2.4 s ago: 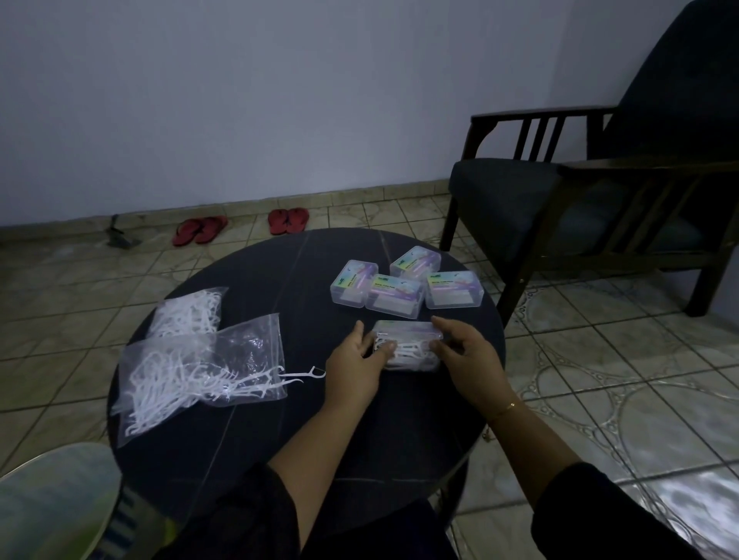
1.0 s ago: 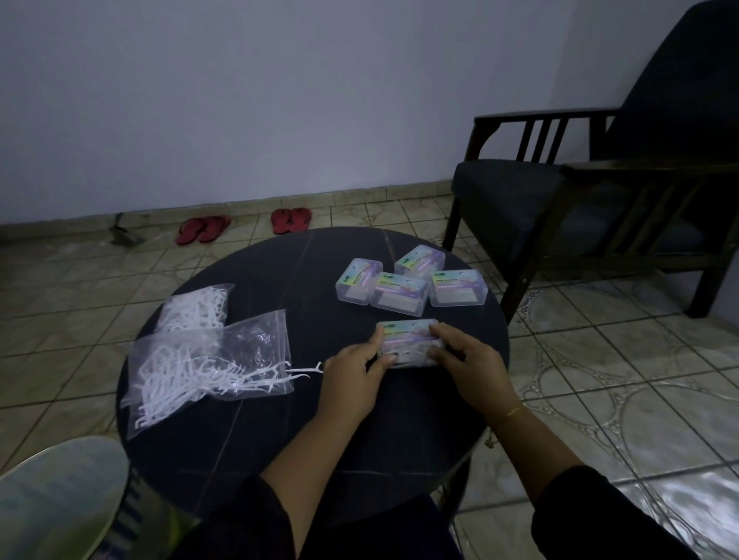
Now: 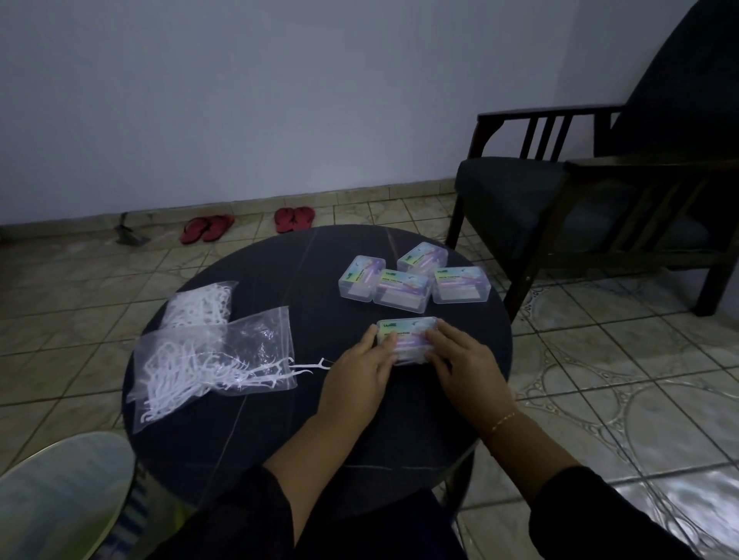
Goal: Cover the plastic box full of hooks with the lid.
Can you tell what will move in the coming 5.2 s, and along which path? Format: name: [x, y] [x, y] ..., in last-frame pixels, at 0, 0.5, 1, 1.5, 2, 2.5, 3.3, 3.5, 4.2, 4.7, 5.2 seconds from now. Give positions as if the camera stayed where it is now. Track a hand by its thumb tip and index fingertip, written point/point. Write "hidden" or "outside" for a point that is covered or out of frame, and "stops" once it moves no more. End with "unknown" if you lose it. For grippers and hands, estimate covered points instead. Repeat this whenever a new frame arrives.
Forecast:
clear plastic box with colorful label: [408, 339] [449, 321] stops
clear plastic box with colorful label: [403, 290] [403, 283] [385, 311] [375, 354] [377, 349] [362, 353] [371, 353] [372, 352] [370, 352] [372, 350] [388, 344]
left hand: [391, 353]/[396, 327] [406, 319]/[416, 287] [404, 335]/[395, 310] [352, 369]/[362, 350] [374, 363]/[368, 329] [339, 349]/[343, 325] [375, 377]/[337, 315] [374, 378]/[333, 315] [374, 371]/[327, 317] [371, 362]/[327, 315] [396, 370]/[340, 308]
right hand: [429, 358]/[424, 331] [451, 356]/[451, 336] [433, 336]/[431, 310] [394, 360]/[375, 330] [384, 364]/[377, 342] [367, 354]/[360, 330] [368, 373]/[364, 335] [368, 375]/[365, 336] [378, 378]/[364, 336] [378, 373]/[365, 339] [386, 301]/[374, 278]

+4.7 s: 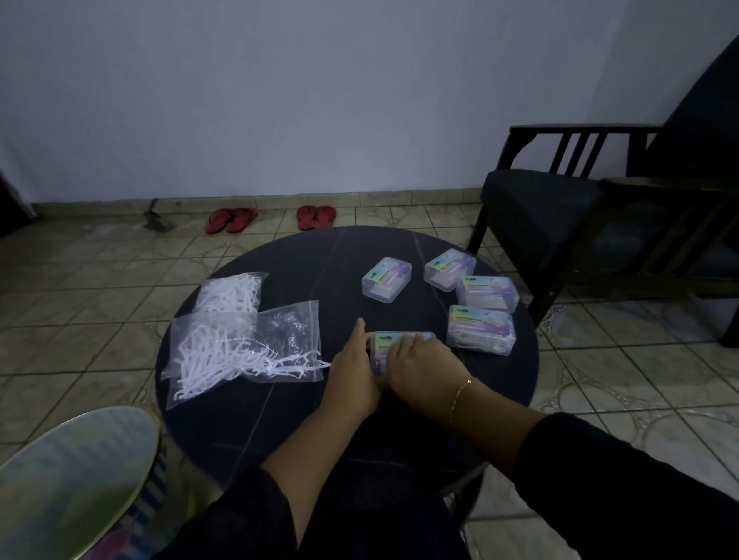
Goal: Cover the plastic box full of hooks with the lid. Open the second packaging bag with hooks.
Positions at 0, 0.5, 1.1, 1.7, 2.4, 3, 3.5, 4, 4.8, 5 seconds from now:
clear plastic box with colorful label: [398, 351] [415, 346] [421, 337] stops
clear zip bag: [245, 348] [245, 348] [245, 348] [260, 349] [277, 355] [285, 325] [272, 307] [272, 301] [280, 294] [279, 290]
bunch of white plastic hooks: [231, 358] [231, 358] [231, 358] [252, 362] [265, 366] [275, 334] [279, 326] [279, 326] [299, 336] [306, 337]
left hand: [396, 362]/[356, 313] [422, 373]/[368, 307] [348, 388]/[312, 292] [232, 392]/[247, 287] [223, 394]/[249, 293] [220, 324]/[263, 264] [212, 296]/[251, 240] [193, 267]/[245, 227] [211, 265]/[267, 218] [206, 250]/[266, 210]
right hand: [404, 374]/[392, 340] [416, 303]/[405, 281] [363, 312]/[362, 293] [316, 345]/[330, 313] [333, 355]/[342, 329] [332, 375]/[324, 360] [342, 363]/[343, 355] [324, 357]/[330, 337] [314, 352]/[326, 343] [325, 350]/[342, 327]

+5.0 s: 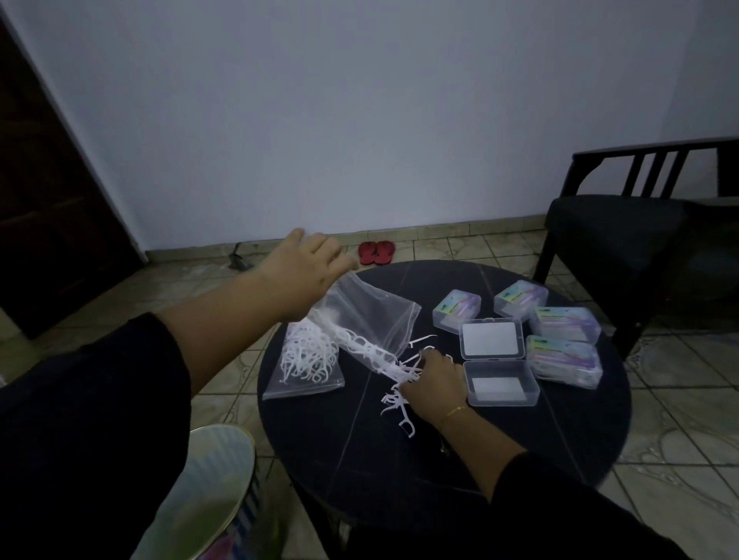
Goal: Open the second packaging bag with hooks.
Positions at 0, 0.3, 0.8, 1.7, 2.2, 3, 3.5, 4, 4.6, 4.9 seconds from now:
clear zip bag: [364, 322] [371, 320] [383, 315] [378, 315] [379, 316] [384, 317] [378, 315] stops
bunch of white plastic hooks: [385, 366] [383, 364] [393, 366] [396, 377] [398, 379] [402, 386] [403, 390] stops
left hand: [306, 289]/[354, 253] [314, 286]/[362, 253] [328, 280]/[379, 250] [308, 291]/[366, 257] [324, 281]/[382, 250] [352, 300]/[387, 246] [342, 299]/[368, 240] [343, 299]/[366, 240] [345, 295]/[363, 235] [339, 297]/[360, 238]
right hand: [403, 379]/[417, 357] [385, 371]/[394, 357] [392, 365]/[404, 360] [396, 377]/[411, 355] [389, 378]/[389, 369] [388, 376]/[402, 349] [391, 367]/[394, 346] [390, 347]/[387, 352] [385, 361]/[394, 346] [401, 355]/[397, 350]

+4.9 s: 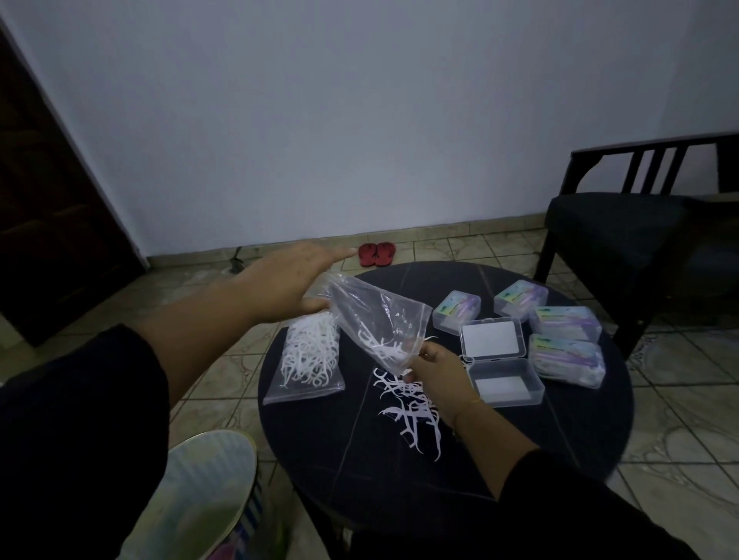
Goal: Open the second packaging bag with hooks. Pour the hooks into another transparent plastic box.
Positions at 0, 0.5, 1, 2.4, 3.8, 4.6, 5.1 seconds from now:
clear zip bag: [376, 320] [373, 321] [372, 315] [341, 363] [326, 389] stops
bunch of white plastic hooks: [403, 397] [407, 403] [411, 398] [427, 393] stops
left hand: [338, 301]/[357, 241] [336, 297]/[354, 236] [331, 292]/[345, 233] [333, 390]/[313, 331] [383, 393]/[375, 377] [401, 377]/[398, 368] [438, 401]/[410, 381]
right hand: [401, 358]/[397, 352] [389, 360]/[391, 347] [413, 365]/[413, 356] [394, 352]/[391, 354] [449, 408]/[452, 401] [466, 385]/[477, 396] [513, 356]/[509, 353]

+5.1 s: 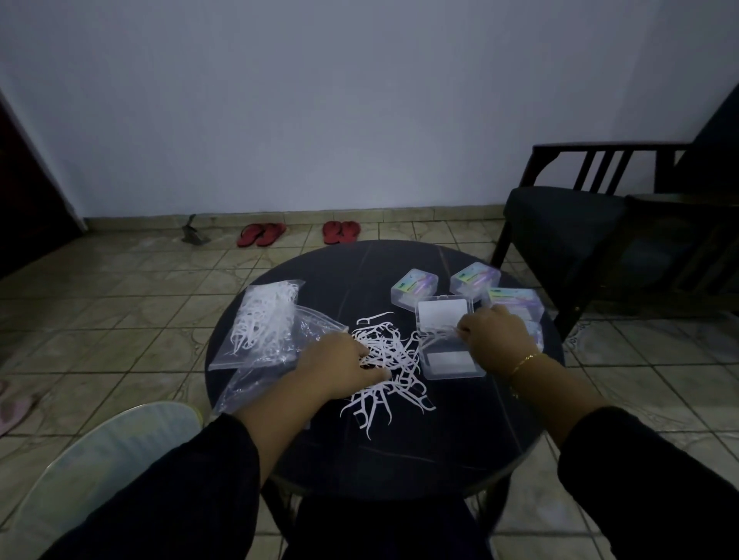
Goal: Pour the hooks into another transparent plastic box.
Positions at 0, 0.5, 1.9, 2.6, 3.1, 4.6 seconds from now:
left hand: [390, 372]/[364, 354] [385, 377]/[374, 362] [388, 385]/[336, 358] [371, 384]/[349, 379] [368, 374]/[351, 370] [415, 348]/[411, 352]
right hand: [463, 331]/[460, 329] [431, 342]/[425, 337] [414, 381]/[424, 381] [443, 359]/[446, 358] [449, 341]/[444, 339] [450, 356]/[446, 344]

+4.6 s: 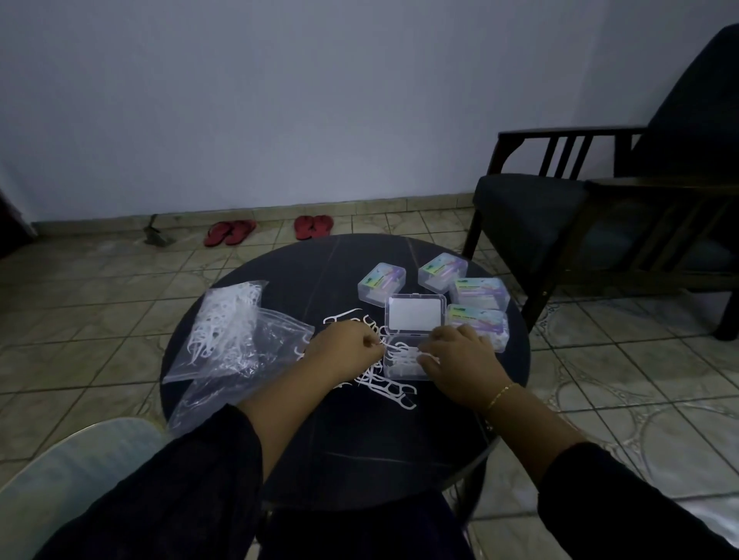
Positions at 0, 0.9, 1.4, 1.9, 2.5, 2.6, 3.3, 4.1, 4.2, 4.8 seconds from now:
left hand: [382, 346]/[378, 350] [343, 376]/[316, 366] [338, 388]/[327, 380] [330, 383]/[322, 388] [341, 377]/[320, 383] [342, 374]/[327, 378] [339, 387]/[331, 379] [392, 336]/[390, 333] [409, 336]/[409, 332] [374, 341]/[370, 344]
right hand: [417, 351]/[414, 339] [379, 385]/[398, 370] [376, 387]/[389, 371] [389, 383]/[395, 375] [403, 363]/[411, 363] [412, 338]/[418, 340] [381, 385]/[391, 381] [407, 393]/[415, 389] [414, 389]/[421, 387] [411, 330]/[416, 327]

